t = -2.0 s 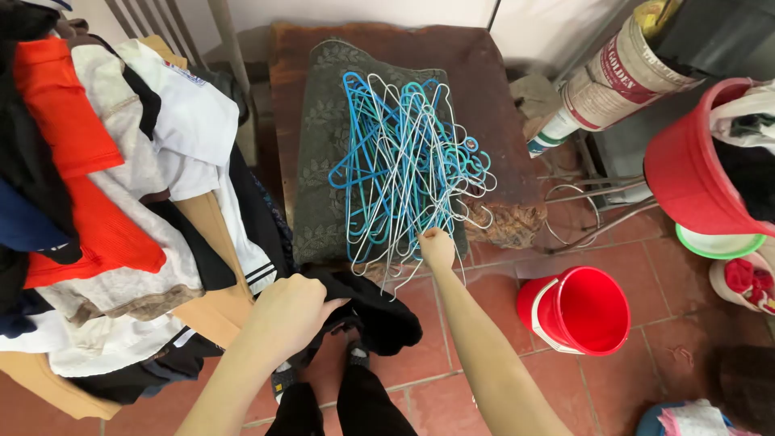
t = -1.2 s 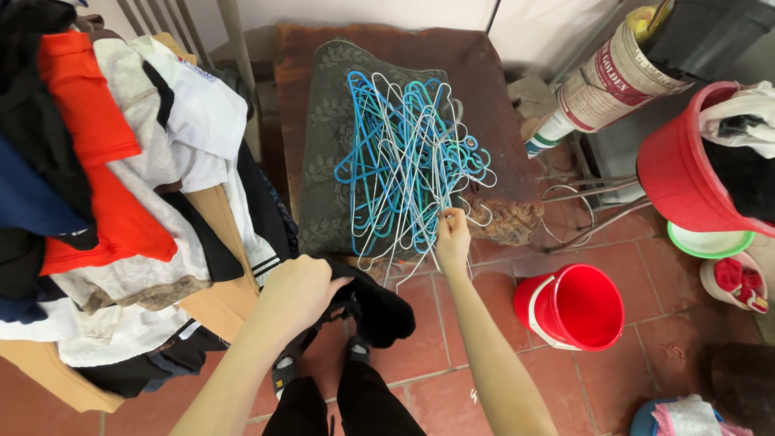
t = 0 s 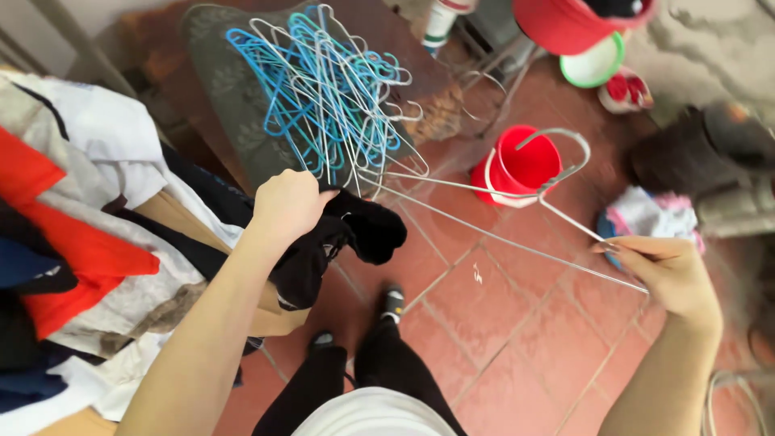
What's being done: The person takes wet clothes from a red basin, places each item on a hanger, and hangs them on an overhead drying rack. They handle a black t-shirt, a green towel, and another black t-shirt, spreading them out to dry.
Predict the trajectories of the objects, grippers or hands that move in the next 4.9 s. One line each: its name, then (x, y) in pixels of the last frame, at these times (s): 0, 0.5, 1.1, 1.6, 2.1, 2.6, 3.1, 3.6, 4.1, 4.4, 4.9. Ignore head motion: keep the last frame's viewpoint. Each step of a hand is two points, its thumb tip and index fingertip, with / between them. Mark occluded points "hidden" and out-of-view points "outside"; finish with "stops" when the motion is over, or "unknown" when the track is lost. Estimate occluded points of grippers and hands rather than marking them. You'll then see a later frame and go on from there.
black hooded shirt: (337, 240) (365, 266) (413, 300) (448, 304) (461, 311) (458, 312) (479, 317) (501, 337) (494, 339) (492, 330) (448, 311)
silver wire hanger: (521, 216) (564, 293) (595, 332) (544, 310) (498, 298) (515, 305) (510, 298) (540, 316) (543, 312) (535, 288) (514, 288)
left hand: (336, 191)/(306, 200) (385, 217)/(352, 218) (441, 245)/(409, 237) (462, 252)/(441, 244) (482, 264)/(457, 254) (495, 267)/(484, 261) (520, 285)/(503, 279) (585, 306)/(532, 305) (563, 306)/(542, 294) (542, 278)/(508, 274) (517, 281)/(486, 278)
right hand: (615, 253)/(602, 246) (671, 364)/(659, 350) (710, 413)/(701, 398) (629, 375)/(625, 366) (572, 357)/(572, 362) (587, 365)/(588, 376) (568, 349)/(568, 361) (596, 361)/(597, 373) (620, 352)/(617, 372) (722, 390)/(713, 376) (513, 335)/(509, 333)

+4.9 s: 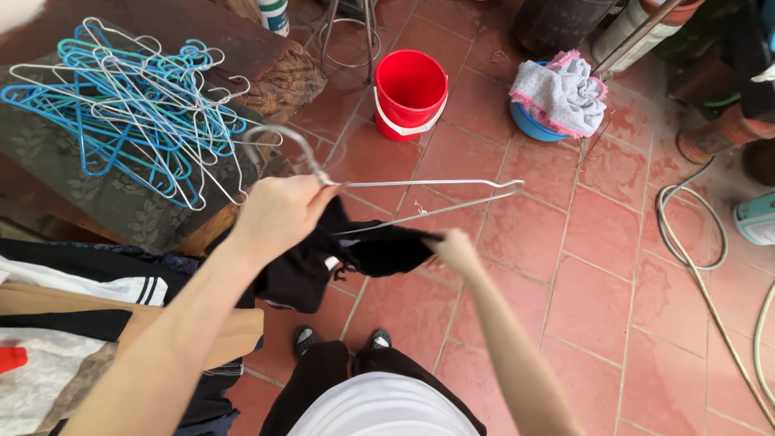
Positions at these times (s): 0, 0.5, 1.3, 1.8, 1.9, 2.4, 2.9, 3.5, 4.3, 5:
black hooded shirt: (333, 248) (361, 255) (378, 259) (388, 259) (391, 262) (403, 270) (404, 251) (483, 264) (677, 286) outside
silver wire hanger: (341, 196) (313, 227) (347, 239) (375, 248) (388, 247) (402, 233) (406, 215) (488, 200) (773, 246) outside
left hand: (338, 189)/(314, 200) (312, 230)/(294, 233) (352, 243)/(330, 247) (382, 252)/(365, 259) (395, 253)/(376, 258) (403, 240)/(387, 243) (408, 219)/(394, 222) (488, 203)/(478, 205) (689, 172)/(715, 161) outside
right hand: (425, 242)/(424, 242) (472, 218)/(466, 217) (489, 211)/(486, 221) (484, 208)/(486, 219) (477, 207)/(477, 212) (445, 221)/(455, 229) (479, 255)/(483, 218) (587, 262)/(587, 264) outside/(774, 401) outside

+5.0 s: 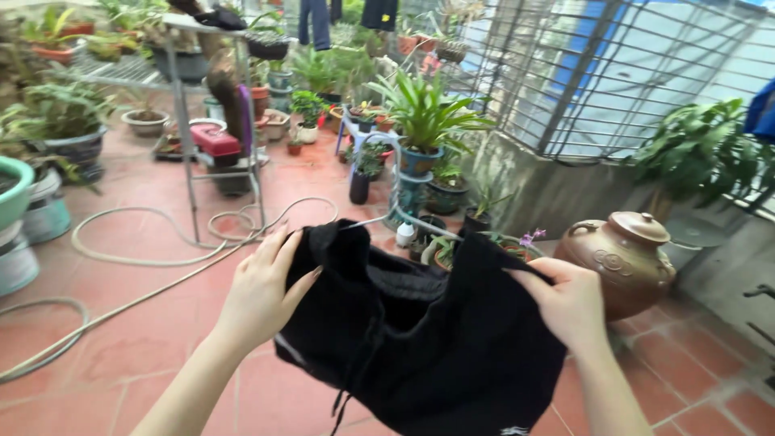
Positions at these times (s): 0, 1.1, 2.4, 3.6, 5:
black hooded shirt: (430, 339) (482, 21) outside hidden hidden
silver wire hanger: (395, 218) outside outside hidden hidden
left hand: (315, 274)/(298, 232) (369, 2)/outside outside (284, 234)/(242, 214) unknown
right hand: (513, 272)/(511, 267) outside outside (350, 166)/(341, 145) unknown

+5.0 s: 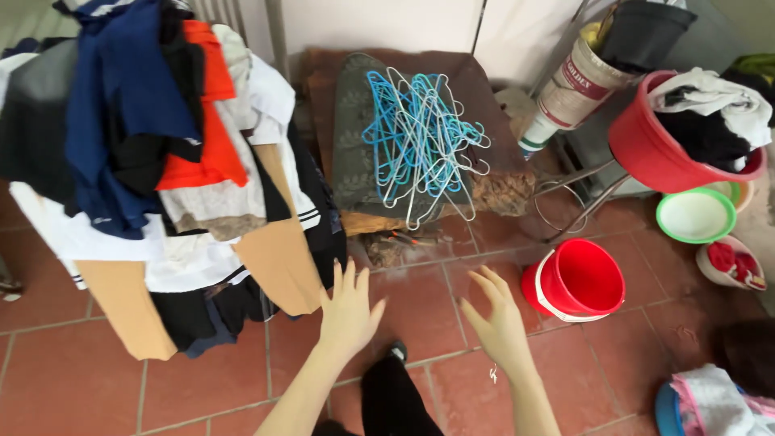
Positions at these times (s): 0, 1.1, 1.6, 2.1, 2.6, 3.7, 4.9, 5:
olive green cloth: (756, 64) (756, 64) (756, 64) (756, 64) (750, 87) outside outside outside
left hand: (383, 302)/(365, 270) (557, 198)/(553, 178) (642, 166)/(638, 146) (712, 135)/(706, 115) (721, 111)/(713, 95) outside outside outside
right hand: (463, 302)/(469, 274) (628, 207)/(638, 200) (717, 190)/(733, 181) outside (743, 109)/(766, 103) outside outside outside

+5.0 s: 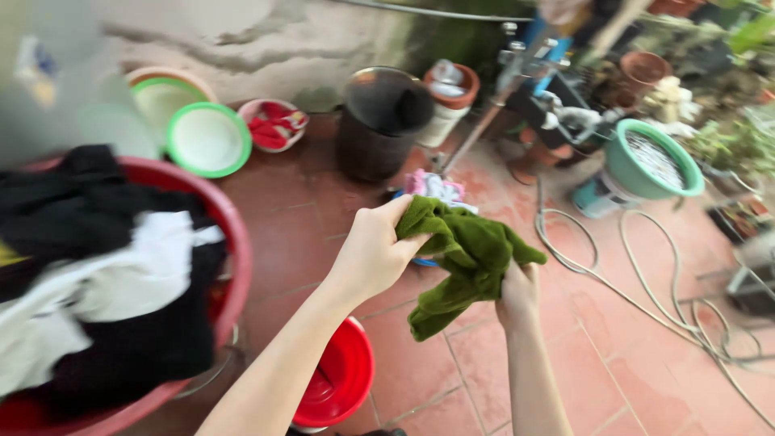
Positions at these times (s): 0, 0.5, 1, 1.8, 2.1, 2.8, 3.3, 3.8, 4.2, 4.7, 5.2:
olive green cloth: (466, 252) (561, 324) (636, 340) (620, 272) (632, 235) (659, 167) (622, 163) (627, 149) (626, 148) (600, 124) (594, 87)
left hand: (429, 236)/(429, 218) (568, 289)/(569, 277) (619, 293)/(625, 289) (632, 270)/(631, 247) (615, 243)/(607, 240) (636, 147)/(623, 154) (645, 140)/(632, 145) (635, 150)/(618, 145) (596, 165)/(587, 167) (554, 130)/(552, 123) (532, 79)/(524, 80)
right hand: (497, 243)/(494, 236) (624, 306)/(624, 301) (646, 338)/(642, 329) (649, 268)/(647, 263) (664, 230)/(661, 228) (661, 166)/(657, 160) (627, 156)/(623, 144) (622, 141)/(639, 146) (645, 126)/(656, 133) (634, 100)/(641, 107) (643, 55)/(654, 67)

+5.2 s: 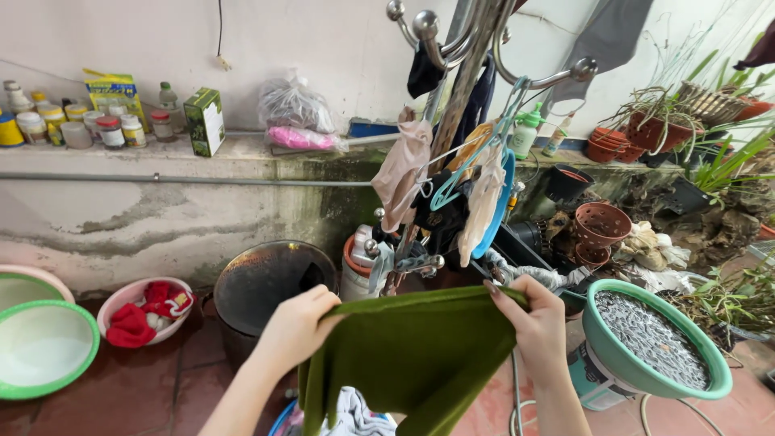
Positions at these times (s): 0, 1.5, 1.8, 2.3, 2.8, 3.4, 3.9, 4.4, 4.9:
olive green cloth: (412, 351) outside outside hidden hidden hidden hidden hidden hidden
left hand: (345, 314)/(335, 315) outside outside unknown
right hand: (493, 289)/(514, 312) (345, 393)/(387, 380) outside unknown

